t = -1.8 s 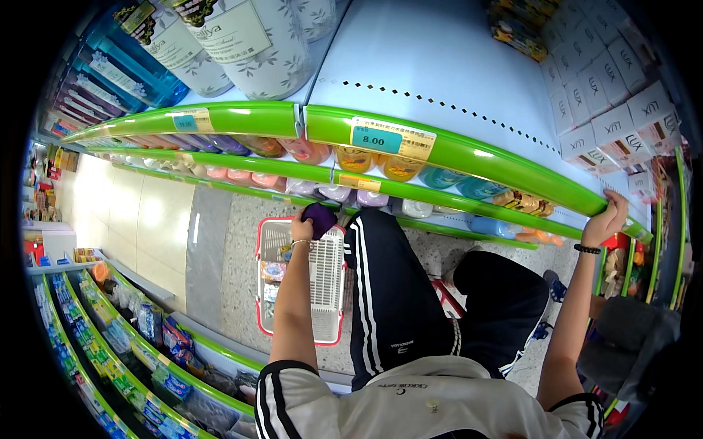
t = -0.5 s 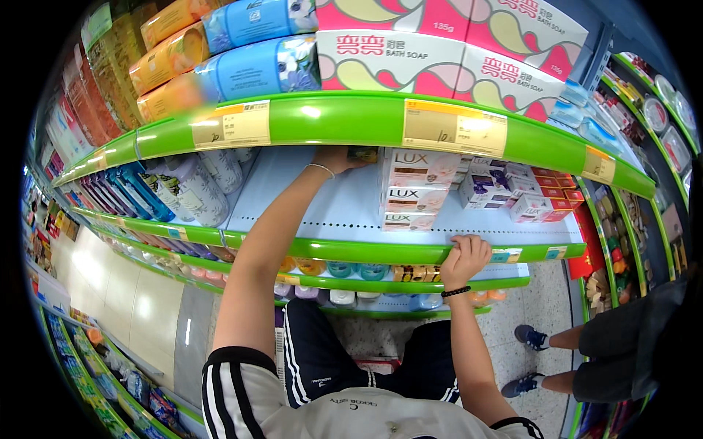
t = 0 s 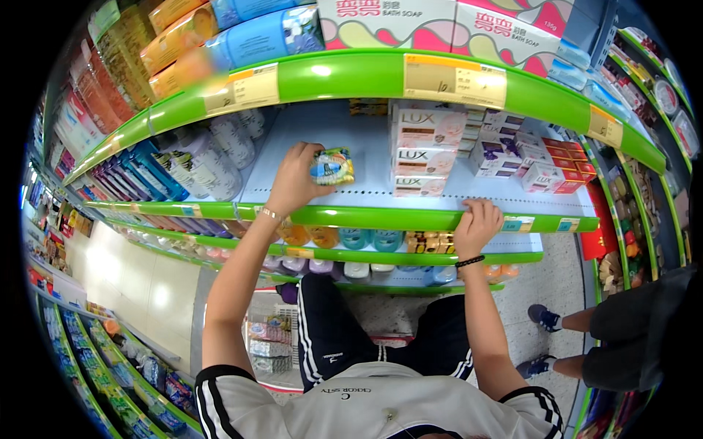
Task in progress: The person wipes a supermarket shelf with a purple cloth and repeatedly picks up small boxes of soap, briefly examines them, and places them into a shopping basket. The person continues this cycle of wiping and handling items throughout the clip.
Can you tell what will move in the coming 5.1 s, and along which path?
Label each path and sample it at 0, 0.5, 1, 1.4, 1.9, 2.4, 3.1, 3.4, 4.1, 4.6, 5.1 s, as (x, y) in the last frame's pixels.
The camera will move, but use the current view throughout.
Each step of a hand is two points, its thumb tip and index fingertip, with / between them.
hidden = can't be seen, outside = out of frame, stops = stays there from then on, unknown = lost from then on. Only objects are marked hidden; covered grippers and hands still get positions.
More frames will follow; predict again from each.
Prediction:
purple cloth: (288, 292) (288, 292) (288, 292) (288, 292) (288, 292) (288, 292) (288, 292) (288, 293) (234, 279) (308, 184) (299, 189)
yellow-green soap box: (332, 167) (378, 277) (367, 291) (327, 297) (284, 316) (288, 319) (280, 324) (276, 321) hidden hidden hidden
left hand: (329, 188)/(320, 150) (377, 294)/(375, 248) (376, 316)/(355, 263) (319, 317)/(325, 281) (288, 328)/(297, 320) (301, 312)/(302, 327) (288, 317)/(297, 319) (287, 298)/(296, 304) (251, 287)/(242, 285) (325, 188)/(314, 171) (313, 197)/(329, 173)
right hand: (467, 211)/(468, 204) (416, 275)/(369, 254) (398, 277)/(386, 264) (358, 291)/(359, 269) (300, 304)/(294, 291) (308, 296)/(303, 294) (308, 299)/(302, 297) (306, 299)/(301, 297) (314, 315)/(313, 312) (391, 304)/(388, 300) (411, 299)/(407, 295)

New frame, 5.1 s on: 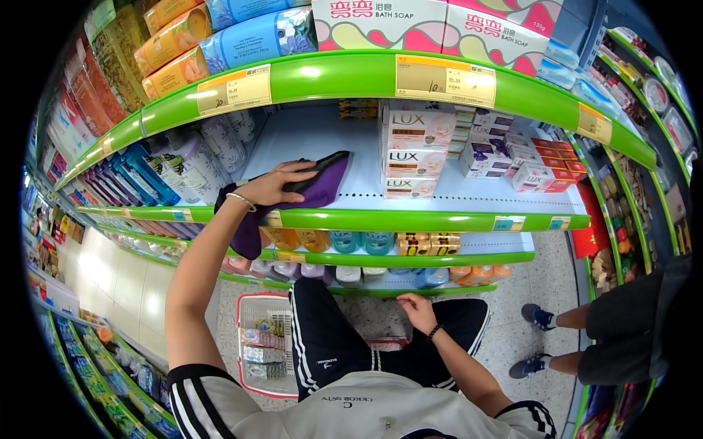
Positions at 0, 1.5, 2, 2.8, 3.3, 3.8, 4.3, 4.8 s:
purple cloth: (291, 191) (312, 174) (308, 193) (269, 210) (257, 316) (278, 294) (281, 299) (274, 294)
left hand: (305, 200)/(321, 176) (358, 151)/(357, 132) (360, 204)/(358, 180) (279, 211)/(266, 200) (247, 310)/(241, 303) (282, 290)/(274, 282) (299, 297)/(295, 296) (291, 292)/(288, 289)
right hand: (404, 302)/(400, 298) (460, 207)/(455, 201) (462, 204)/(456, 202) (466, 204)/(460, 201) (479, 202)/(471, 197) (493, 204)/(486, 200) (499, 208)/(492, 202) (477, 209)/(472, 206)

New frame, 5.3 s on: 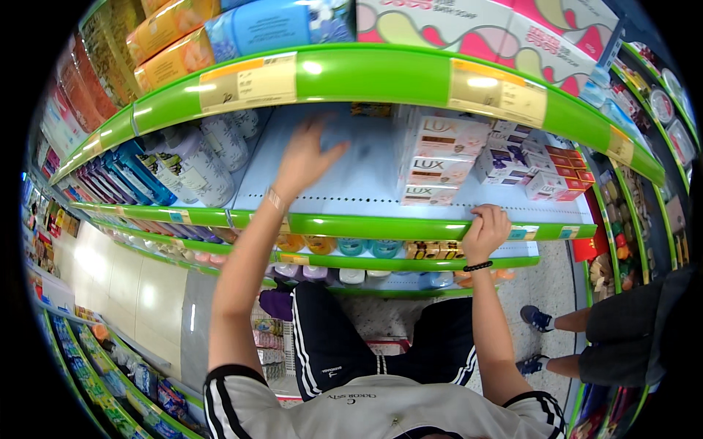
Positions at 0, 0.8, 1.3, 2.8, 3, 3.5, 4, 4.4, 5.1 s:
yellow-green soap box: hidden hidden (344, 242) (365, 324) (344, 321) (265, 338) (254, 327) (259, 318) (276, 323)
left hand: (343, 143)/(334, 120) (342, 105)/(339, 83) (346, 262)/(323, 212) (369, 349)/(346, 288) (353, 338)/(334, 290) (280, 332)/(304, 325) (268, 333)/(284, 322) (287, 323)/(288, 322) (288, 326)/(290, 324)
right hand: (480, 215)/(476, 213) (475, 218)/(473, 215) (476, 221)/(474, 214) (392, 307)/(390, 287) (374, 305)/(373, 286) (301, 340)/(287, 324) (287, 339)/(258, 310) (288, 324)/(264, 307) (280, 322)/(269, 314)

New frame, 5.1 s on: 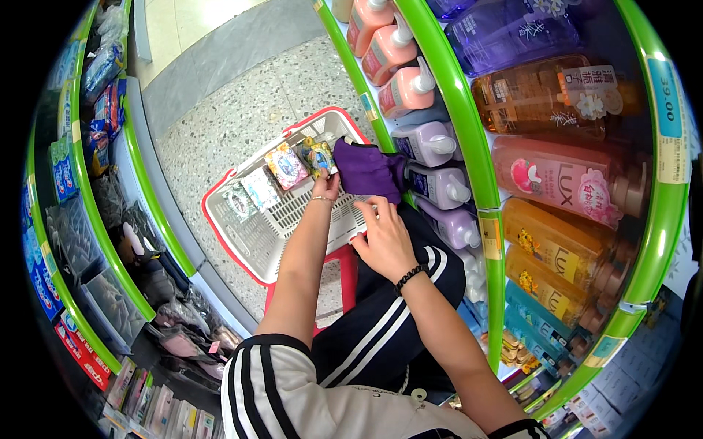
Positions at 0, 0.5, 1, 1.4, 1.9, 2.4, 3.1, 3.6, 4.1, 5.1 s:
purple cloth: (368, 170) (368, 170) (371, 165) (441, 277) (623, 411) (622, 336) (615, 351) (623, 321) (628, 285) (613, 344)
left hand: (321, 165)/(325, 166) (305, 161)/(320, 166) (365, 165)/(365, 170) (393, 229)/(415, 221) (630, 377)/(637, 356) (597, 333)/(619, 306) (579, 345)/(609, 319) (597, 327)/(617, 300) (614, 294)/(629, 275) (584, 344)/(606, 325)
right hand: (363, 233)/(361, 205) (362, 233)/(359, 208) (370, 225)/(365, 208) (446, 305)/(452, 293) (470, 363)/(476, 357) (467, 368)/(473, 364) (470, 370)/(475, 366) (506, 399)/(516, 396) (548, 397)/(558, 395) (552, 396)/(556, 392)

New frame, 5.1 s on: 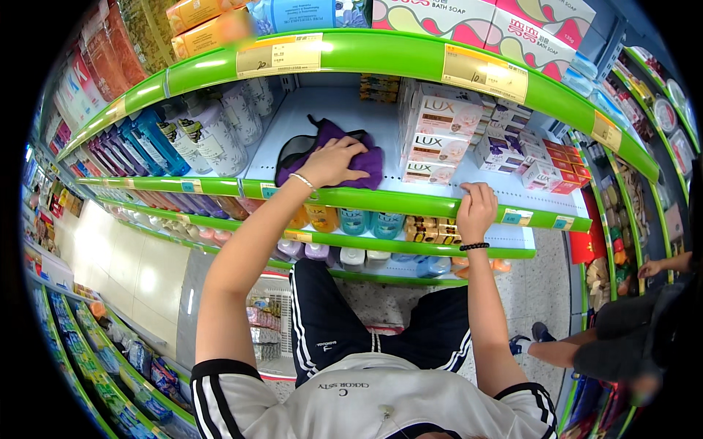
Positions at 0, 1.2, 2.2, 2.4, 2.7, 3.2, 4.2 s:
purple cloth: (333, 157) (272, 269) (295, 280) (291, 278) (284, 273) stops
yellow-green soap box: (380, 79) (380, 79) (380, 79) (380, 79) (380, 79) (371, 91) (348, 122)
left hand: (363, 176)/(361, 151) (260, 276)/(253, 269) (298, 290)/(279, 276) (295, 286)/(276, 275) (280, 262)/(269, 254) (362, 105)/(351, 76) (344, 144)/(332, 106)
right hand: (469, 194)/(464, 188) (488, 194)/(482, 185) (494, 197)/(489, 189) (488, 199)/(483, 192) (477, 197)/(471, 192) (468, 198)/(464, 193) (467, 197)/(464, 191)

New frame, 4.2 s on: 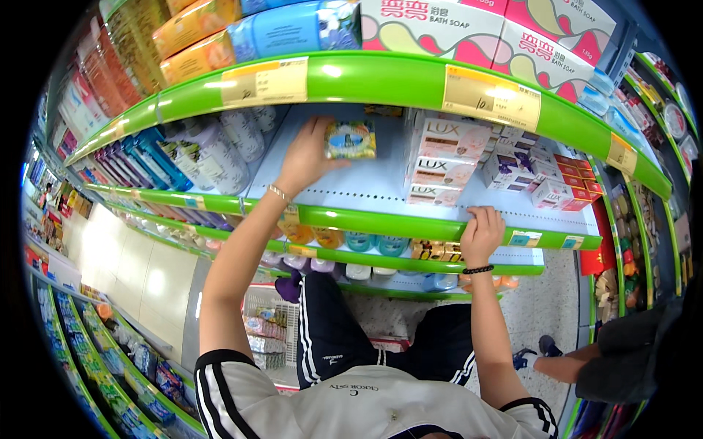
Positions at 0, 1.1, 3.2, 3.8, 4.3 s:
yellow-green soap box: (350, 140) (406, 300) (320, 310) (282, 311) (277, 316)
left hand: (347, 163)/(333, 123) (401, 322)/(409, 279) (318, 333)/(323, 320) (294, 307)/(289, 323) (285, 310)/(288, 326)
right hand: (474, 218)/(471, 212) (413, 288)/(395, 274) (315, 304)/(314, 288) (296, 307)/(291, 293) (297, 307)/(293, 298)

